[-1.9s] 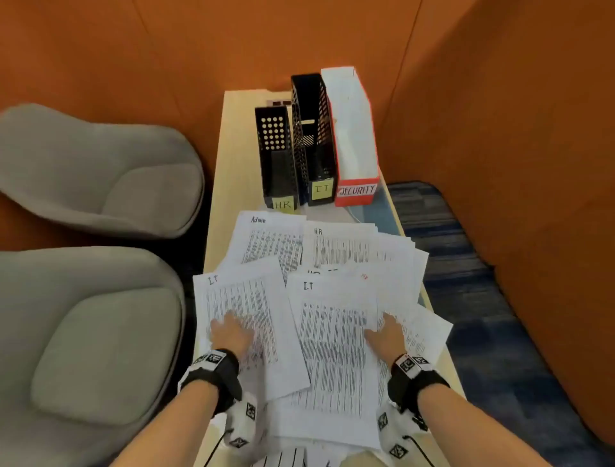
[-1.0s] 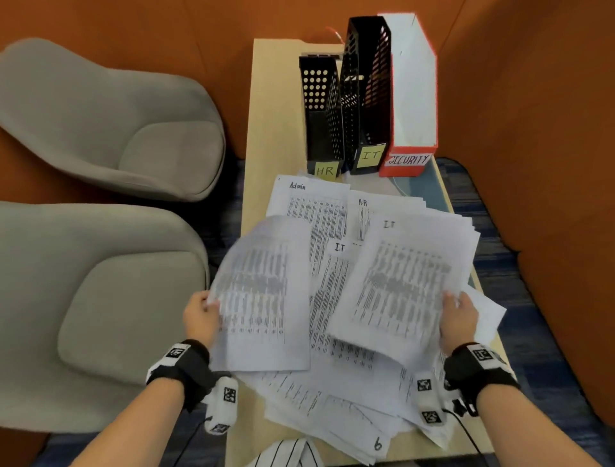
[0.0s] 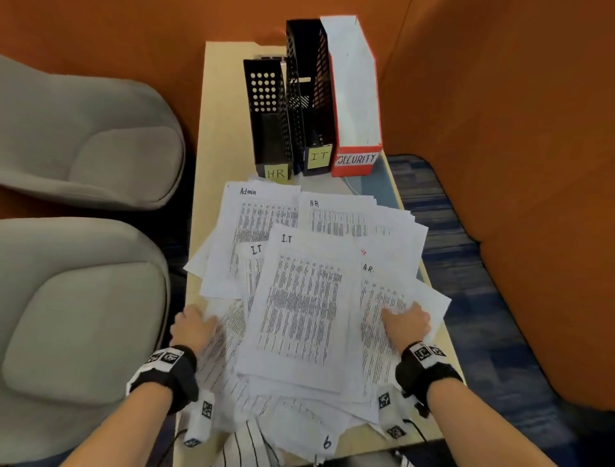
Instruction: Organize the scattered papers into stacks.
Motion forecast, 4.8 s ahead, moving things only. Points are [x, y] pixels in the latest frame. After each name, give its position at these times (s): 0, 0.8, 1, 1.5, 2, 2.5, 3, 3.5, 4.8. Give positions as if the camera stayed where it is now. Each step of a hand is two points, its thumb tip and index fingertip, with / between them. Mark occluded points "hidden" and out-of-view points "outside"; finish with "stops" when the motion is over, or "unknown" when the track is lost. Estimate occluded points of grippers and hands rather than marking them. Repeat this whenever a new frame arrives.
printed sheet marked IT: [252, 284] [246, 320] [240, 326] [215, 291] [242, 325] [264, 344] [275, 337] hidden hidden
printed sheet marked IT: [302, 306] [305, 336] [301, 341] [275, 300] [318, 337] [345, 358] [389, 363] [389, 363] hidden
printed sheet marked Admin: [252, 231] [240, 256] [236, 248] [179, 195] [222, 243] [271, 253] [222, 223] [307, 284] hidden
printed sheet marked H.R.: [394, 323] [385, 312] [383, 326] [387, 295] [405, 277] [394, 272] [451, 189] [472, 196] [324, 318]
loose pile of printed papers: [298, 400] [312, 418] [315, 428] [316, 396] [316, 396] [387, 379] [399, 379] [399, 379] [345, 392]
left hand: [217, 318]/[203, 314] [242, 334]/[236, 327] [224, 305]/[229, 306] [190, 267]/[204, 278] [213, 286]/[216, 294] [229, 304]/[235, 306] [209, 273]/[195, 257] [271, 337]/[271, 343] [275, 318]/[251, 314]
right hand: [375, 307]/[404, 307] [377, 343]/[380, 339] [372, 325]/[388, 319] [425, 290]/[417, 292] [431, 267]/[428, 265] [396, 307]/[402, 303] [464, 241]/[464, 234] [430, 260]/[446, 241] [392, 328]/[398, 327]

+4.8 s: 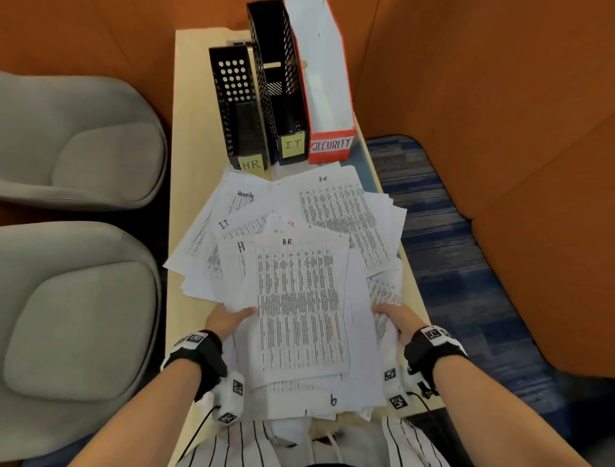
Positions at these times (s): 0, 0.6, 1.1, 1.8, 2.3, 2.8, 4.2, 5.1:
printed sheet marked H.R.: [300, 306] [284, 300] [272, 263] [342, 305] [362, 311] [326, 316] [355, 306] [317, 321]
printed sheet marked IT: [242, 226] [278, 198] [202, 149] [280, 221] [247, 240] [247, 240] [285, 248] [285, 201]
loose pile of printed papers: [322, 376] [346, 345] [349, 343] [325, 375] [322, 372] [309, 387] [305, 364] [322, 345]
left hand: [254, 309]/[233, 306] [233, 293]/[232, 280] [215, 277]/[212, 261] [281, 310]/[280, 309] [266, 324]/[265, 312] [254, 308]/[261, 315] [255, 252]/[258, 262] [245, 197]/[245, 193]
right hand: [370, 311]/[378, 310] [385, 314]/[392, 304] [388, 283]/[398, 261] [372, 298]/[378, 296] [397, 296]/[389, 293] [363, 310]/[373, 293] [377, 282]/[369, 270] [377, 236]/[397, 226]

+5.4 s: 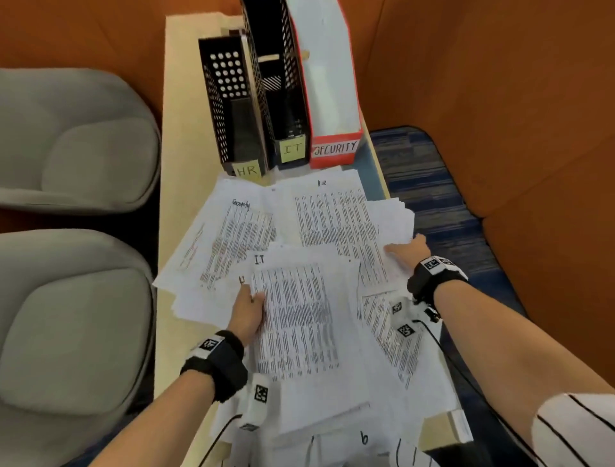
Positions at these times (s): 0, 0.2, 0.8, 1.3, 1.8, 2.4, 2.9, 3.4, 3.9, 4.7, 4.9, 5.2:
bunch of papers marked HR: [338, 226] [338, 214] [305, 172] [299, 192] [350, 178] [525, 8] [443, 96] [318, 265] [320, 279] [320, 279] [316, 210] [301, 200]
bunch of papers marked Security: [223, 246] [223, 246] [223, 233] [226, 236] [113, 136] [283, 333] [230, 304] [230, 304] [230, 304] hidden hidden hidden
printed sheet marked Security: [392, 337] [392, 337] [392, 337] [373, 309] [379, 301] [385, 227] [353, 302] [311, 408] [331, 426] [305, 285] [311, 281] [306, 274]
left hand: [265, 292]/[265, 293] [250, 282]/[240, 289] [215, 265]/[174, 253] [218, 271]/[203, 267] [117, 213]/[95, 198] [259, 326]/[219, 293] [293, 283]/[293, 273] [263, 390]/[250, 389] [284, 366]/[283, 374] [261, 298]/[248, 293] [283, 288]/[246, 280] [260, 278]/[244, 271]
right hand: [387, 246]/[416, 241] [374, 246]/[381, 245] [358, 239]/[361, 231] [362, 237]/[365, 233] [397, 209]/[399, 213] [485, 111]/[483, 117] [431, 167]/[427, 160] [349, 291]/[356, 284] [387, 287]/[400, 292] [358, 341]/[367, 343] [346, 343]/[352, 332] [346, 344]/[341, 326]

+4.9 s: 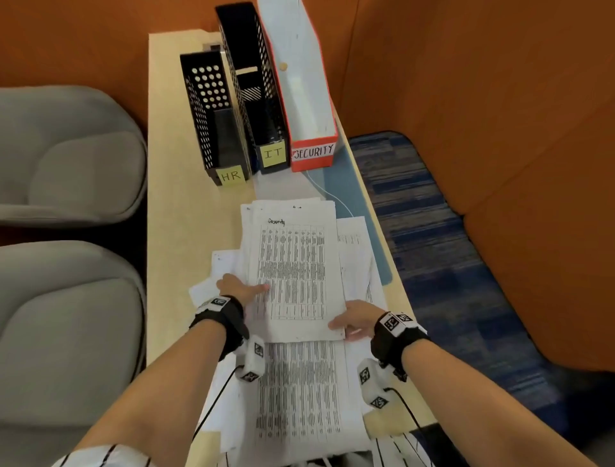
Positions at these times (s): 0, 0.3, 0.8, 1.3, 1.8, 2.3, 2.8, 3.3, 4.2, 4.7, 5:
bunch of papers marked HR: [293, 206] [279, 197] [256, 260] [272, 297] [305, 337] hidden hidden hidden hidden hidden hidden
printed sheet marked Security: [293, 274] [288, 268] [304, 273] [331, 231] [292, 225] [276, 281] [277, 310] [279, 331] [270, 331] [269, 357] [271, 359]
loose pile of printed papers: [300, 371] [300, 371] [317, 372] [299, 389] [299, 389] [299, 389] [299, 389] [306, 352] [298, 351] [300, 365] [297, 365]
left hand: [269, 284]/[233, 280] [247, 276]/[231, 270] [222, 280]/[221, 286] [226, 322]/[217, 327] [223, 342]/[234, 345] [249, 301]/[241, 305] [228, 307]/[233, 304] [236, 318]/[224, 320] [229, 330]/[225, 319] [224, 333]/[206, 311] [245, 344]/[225, 343]
right hand: [331, 332]/[336, 323] [330, 333]/[325, 317] [366, 312]/[365, 309] [395, 227]/[386, 223] [339, 284]/[334, 274] [331, 346]/[320, 323] [342, 302]/[343, 295] [363, 294]/[382, 286] [364, 314]/[356, 307] [359, 314]/[361, 306] [371, 343]/[373, 337]

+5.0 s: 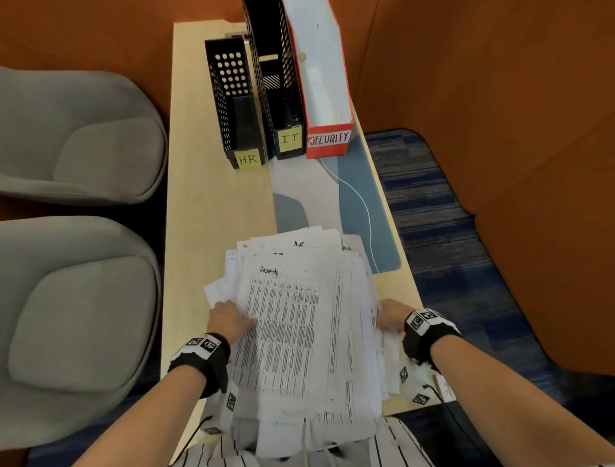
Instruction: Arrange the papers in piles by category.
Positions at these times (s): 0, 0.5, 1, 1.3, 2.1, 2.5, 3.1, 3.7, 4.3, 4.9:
printed sheet marked H.R.: hidden hidden hidden hidden [304, 343] [304, 343] [304, 343] [295, 334] [286, 304] [272, 220]
printed sheet marked IT: hidden [308, 309] [308, 309] [308, 309] [293, 286] [324, 210] [202, 230] [220, 215] [200, 220] [182, 227]
printed sheet marked Security: [279, 335] [270, 275] [334, 183] [348, 184] [341, 208] stops
left hand: [256, 317]/[237, 316] [225, 249]/[227, 250] [280, 220]/[268, 212] [280, 267]/[285, 247] [250, 236]/[251, 236] [265, 234]/[261, 238] [192, 271]/[189, 275] [185, 242]/[177, 239] [170, 244]/[161, 239] [242, 228]/[244, 226]
right hand: [377, 325]/[379, 321] [367, 254]/[390, 229] [357, 226]/[359, 220] [369, 225]/[375, 228] [343, 220]/[365, 205] [340, 228]/[352, 229] [328, 297]/[347, 264] [327, 291]/[324, 259] [334, 256]/[333, 250] [299, 183]/[324, 175]

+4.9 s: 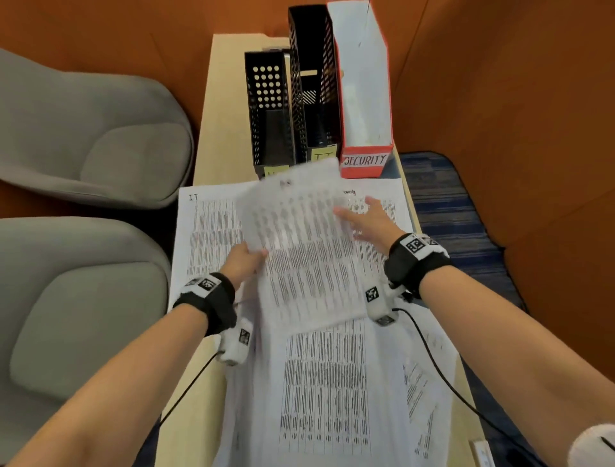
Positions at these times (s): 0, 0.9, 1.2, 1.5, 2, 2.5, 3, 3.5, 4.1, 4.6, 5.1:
printed sheet marked H.R.: [306, 250] [299, 243] [303, 237] [300, 243] [300, 243] [300, 243] [300, 243] [300, 243] [300, 243] [294, 245] [230, 253]
printed sheet marked IT: [209, 239] [209, 239] [209, 239] [202, 258] [212, 258] [203, 260] [210, 256] [214, 250] [206, 253] [207, 251] hidden
printed sheet marked Security: [384, 207] [384, 207] [384, 207] [387, 254] [378, 249] [392, 244] [394, 241] [381, 239] [389, 239] stops
left hand: [266, 250]/[268, 247] [293, 325]/[303, 300] [279, 289]/[273, 263] [270, 302]/[265, 279] [272, 311]/[265, 282] [267, 304]/[257, 279] [266, 303]/[254, 287] [269, 297]/[267, 268] [247, 281]/[241, 260] [188, 291]/[162, 309] unknown
right hand: [334, 208]/[360, 199] [341, 255]/[338, 263] [340, 262]/[338, 263] [364, 268]/[364, 246] [373, 275]/[400, 256] [404, 276]/[441, 271] [405, 271]/[421, 262] [407, 273]/[415, 267] [373, 252]/[388, 241] [334, 267]/[337, 266] [271, 281]/[274, 282]

